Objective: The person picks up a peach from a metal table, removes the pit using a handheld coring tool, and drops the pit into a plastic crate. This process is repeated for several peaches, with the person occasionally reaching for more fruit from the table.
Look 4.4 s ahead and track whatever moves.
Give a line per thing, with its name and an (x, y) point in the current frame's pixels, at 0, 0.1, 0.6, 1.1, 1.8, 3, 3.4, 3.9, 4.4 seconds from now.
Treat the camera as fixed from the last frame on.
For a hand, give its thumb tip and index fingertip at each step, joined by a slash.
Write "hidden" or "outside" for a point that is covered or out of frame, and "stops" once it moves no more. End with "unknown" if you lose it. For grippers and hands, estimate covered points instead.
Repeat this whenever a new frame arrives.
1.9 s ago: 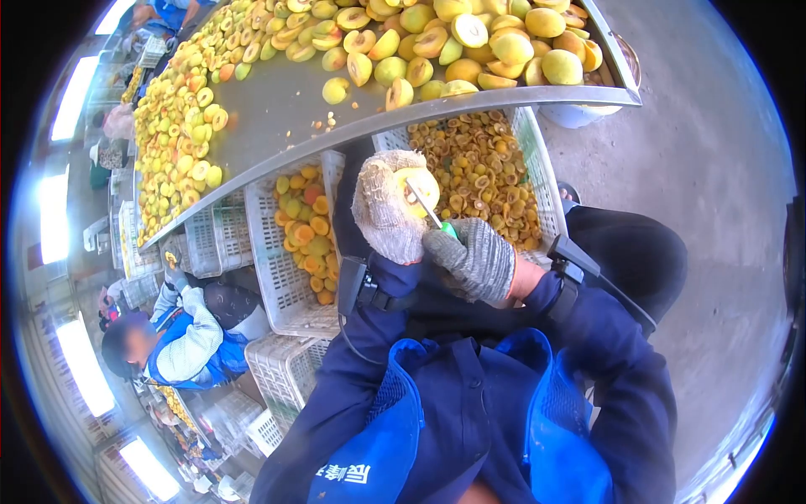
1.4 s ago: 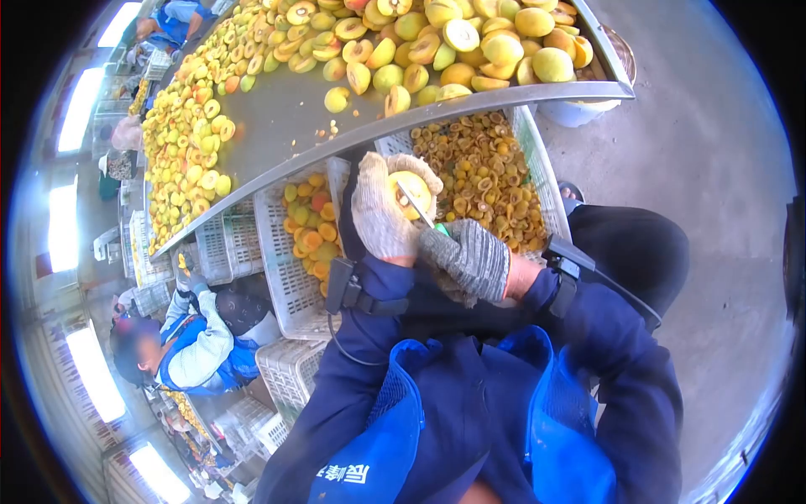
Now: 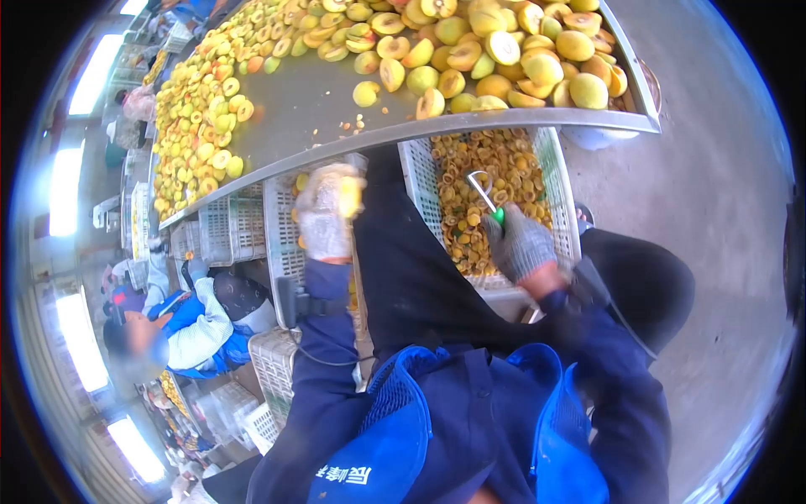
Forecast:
green-handled coring tool: (492, 208) (496, 211) (484, 194) (458, 194) (458, 212) (486, 209) (489, 179) (474, 206) (470, 212)
yellow peach half: (346, 195) (319, 188) hidden hidden hidden hidden hidden hidden hidden
small yellow-green peach half: (365, 93) (365, 93) (365, 84) (430, 150) (444, 167) hidden hidden hidden hidden
yellow peach half: (392, 74) (392, 74) (392, 74) (392, 74) (392, 74) (390, 70) (409, 114) (454, 162) (457, 172)
left hand: (342, 177)/(351, 170) (321, 177)/(316, 165) (353, 81)/(364, 73) (393, 124)/(435, 115) (414, 143)/(447, 138) (401, 72)/(388, 61) (378, 85)/(415, 91) (410, 136)/(462, 124) (409, 137)/(460, 132)
right hand: (488, 224)/(500, 229) (490, 220)/(504, 225) (475, 209)/(486, 216) (448, 211)/(463, 213) (450, 226)/(454, 231) (475, 210)/(471, 235) (473, 192)/(472, 207) (461, 221)/(467, 226) (459, 241)/(450, 226)

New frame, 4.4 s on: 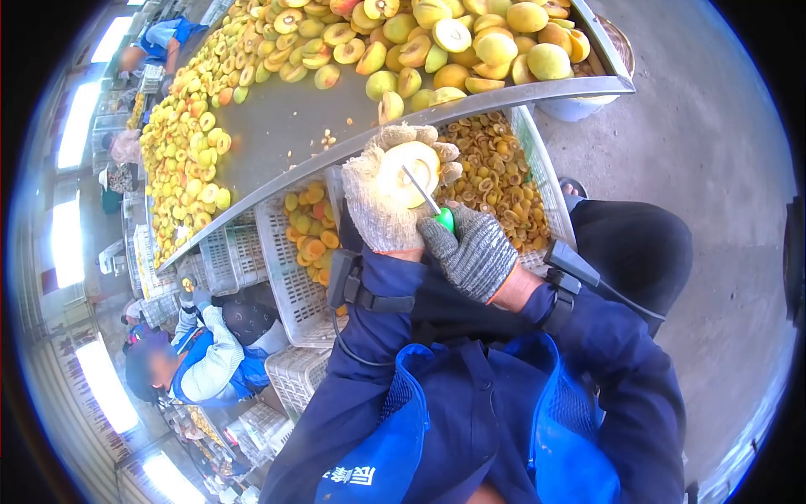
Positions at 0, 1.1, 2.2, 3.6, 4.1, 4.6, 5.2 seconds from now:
green-handled coring tool: (437, 210) (434, 213) (433, 221) (485, 148) (504, 158) (483, 176) (449, 208)
yellow peach half: (390, 108) (390, 108) (390, 108) (445, 176) (474, 179) (424, 169) (424, 182)
left hand: (355, 149)/(407, 133) (384, 153)/(413, 149) (371, 153)/(428, 150) (453, 181)/(432, 146) (479, 213)/(478, 183) (381, 151)/(427, 135) (435, 216)/(426, 191)
right hand: (430, 241)/(420, 227) (421, 248)/(427, 256) (438, 234)/(460, 274) (473, 160)/(465, 188) (499, 165)/(477, 189) (475, 192)/(487, 191) (442, 220)/(456, 213)

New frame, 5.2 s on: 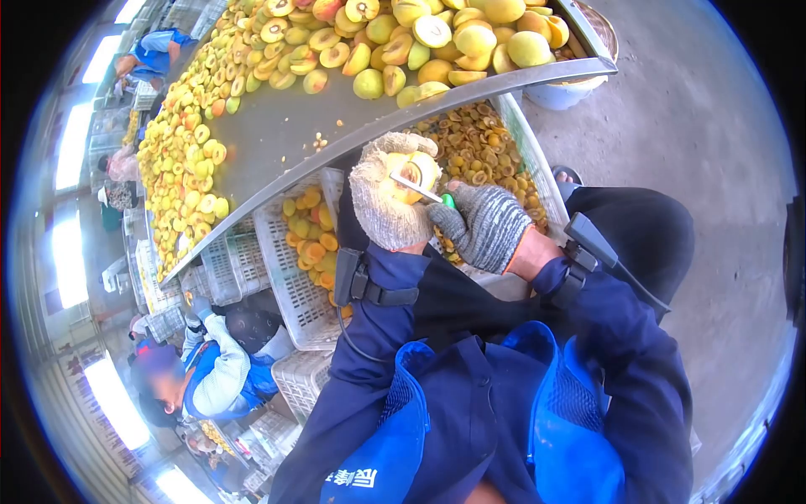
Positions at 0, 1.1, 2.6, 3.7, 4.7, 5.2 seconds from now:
green-handled coring tool: (438, 199) (425, 234) (449, 182) (475, 150) (445, 195) (440, 202)
yellow peach half: (413, 176) (379, 158) hidden hidden hidden hidden
yellow-green peach half: (368, 83) (368, 83) (357, 101) (426, 171) (412, 166) (414, 175)
left hand: (426, 209)/(415, 184) (343, 142)/(377, 131) (356, 85)/(358, 93) (422, 151)/(428, 121) (402, 169)/(410, 141) (421, 203)/(404, 177)
right hand: (432, 210)/(446, 203) (436, 236)/(452, 274) (447, 197)/(451, 201) (447, 174)/(461, 155) (441, 210)/(460, 201) (434, 218)/(450, 210)

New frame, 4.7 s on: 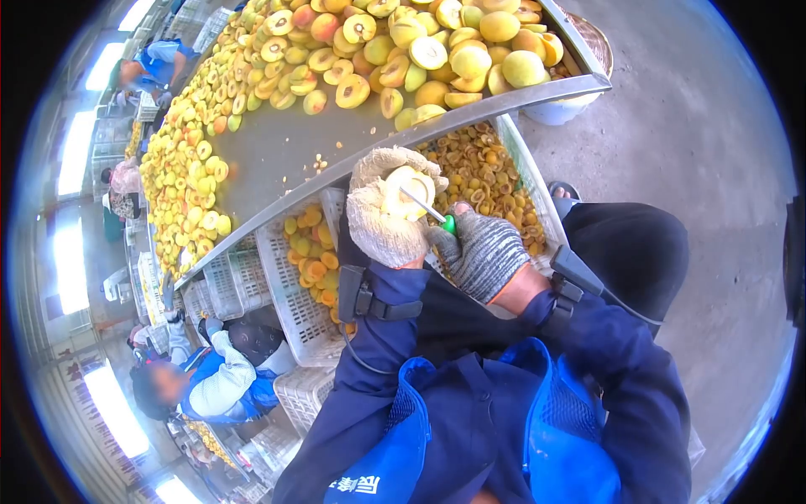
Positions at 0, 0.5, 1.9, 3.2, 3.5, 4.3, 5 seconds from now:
green-handled coring tool: (441, 218) (437, 224) (436, 227) (439, 227) (432, 231) (482, 211) (475, 250)
yellow-green peach half: (408, 192) (411, 197) (410, 197) (427, 192) (413, 198) (311, 273) hidden
left hand: (398, 195)/(406, 167) (418, 225)/(401, 199) (379, 160)/(422, 172) (407, 151)/(437, 169) (377, 167)/(419, 171) (282, 272)/(295, 261) (361, 310)/(359, 302)
right hand: (437, 233)/(455, 224) (430, 240)/(447, 232) (421, 235)/(439, 269) (420, 244)/(431, 253) (428, 246)/(448, 276) (478, 233)/(496, 228) (474, 262)/(486, 251)

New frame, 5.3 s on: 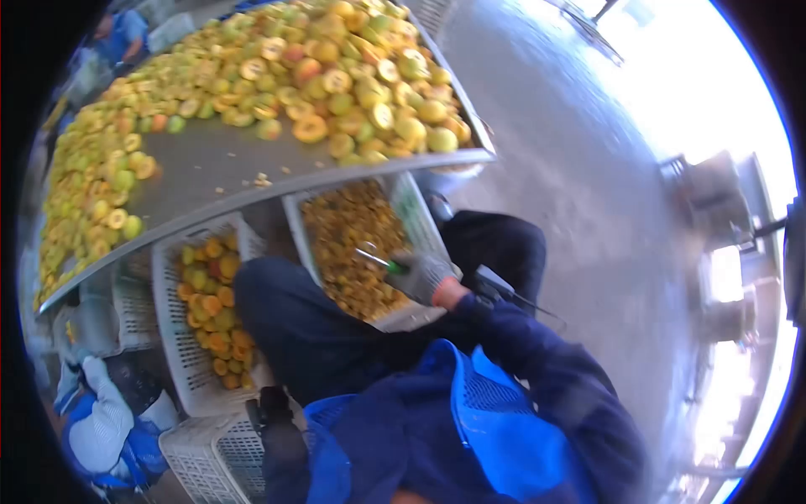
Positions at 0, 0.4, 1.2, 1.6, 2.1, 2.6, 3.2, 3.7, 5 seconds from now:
green-handled coring tool: (387, 263) (354, 199) (377, 133) (370, 150) (379, 157) (377, 157) (378, 157) (380, 165) (355, 168)
large orange-yellow peach half: (310, 129) (310, 129) (342, 168) (349, 177) (364, 186) (363, 186) (367, 179) (367, 182) (323, 166)
left hand: (266, 355)/(264, 351) (219, 175)/(219, 169) (352, 160)/(340, 135) (347, 167)/(342, 147) (357, 180)/(357, 166) (360, 175)/(361, 156) (366, 175)/(358, 162) (361, 162)/(355, 156) (305, 125)/(332, 125)
right hand: (388, 280)/(395, 275) (356, 217)/(364, 211) (374, 137)/(366, 152) (367, 150)/(362, 166) (372, 160)/(373, 178) (377, 156)/(370, 177) (378, 156)/(371, 170) (389, 161)/(373, 172) (358, 180)/(360, 169)

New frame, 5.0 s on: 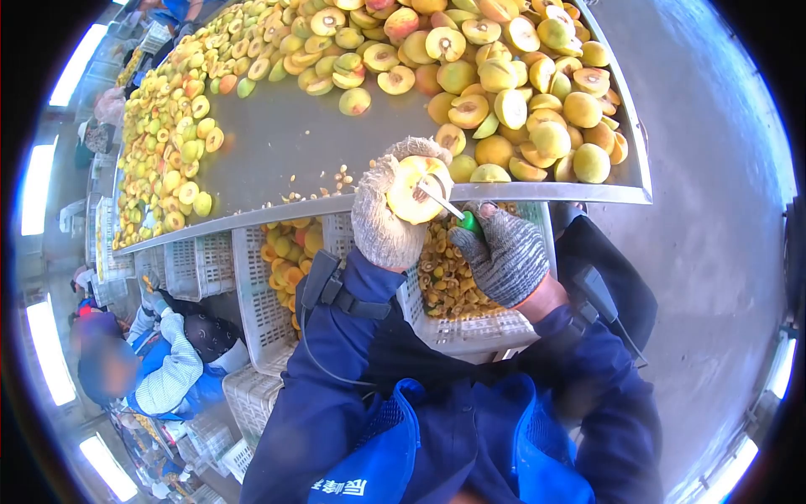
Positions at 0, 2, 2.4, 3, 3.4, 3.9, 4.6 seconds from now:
green-handled coring tool: (460, 215) (440, 226) (437, 230) (440, 218) (441, 247) (464, 251) (476, 253)
large orange-yellow peach half: (419, 189) (425, 198) (418, 200) (425, 205) (424, 225) (429, 207) (282, 243)
left hand: (378, 158)/(428, 149) (401, 160)/(433, 166) (403, 158)/(438, 172) (410, 158)/(449, 172) (415, 184)/(442, 185) (386, 163)/(441, 175) (298, 245)/(293, 226)
right hand: (460, 235)/(466, 218) (425, 261)/(422, 254) (422, 258)/(424, 272) (452, 275)/(444, 263) (415, 274)/(415, 277) (442, 274)/(448, 282) (467, 271)/(484, 269)

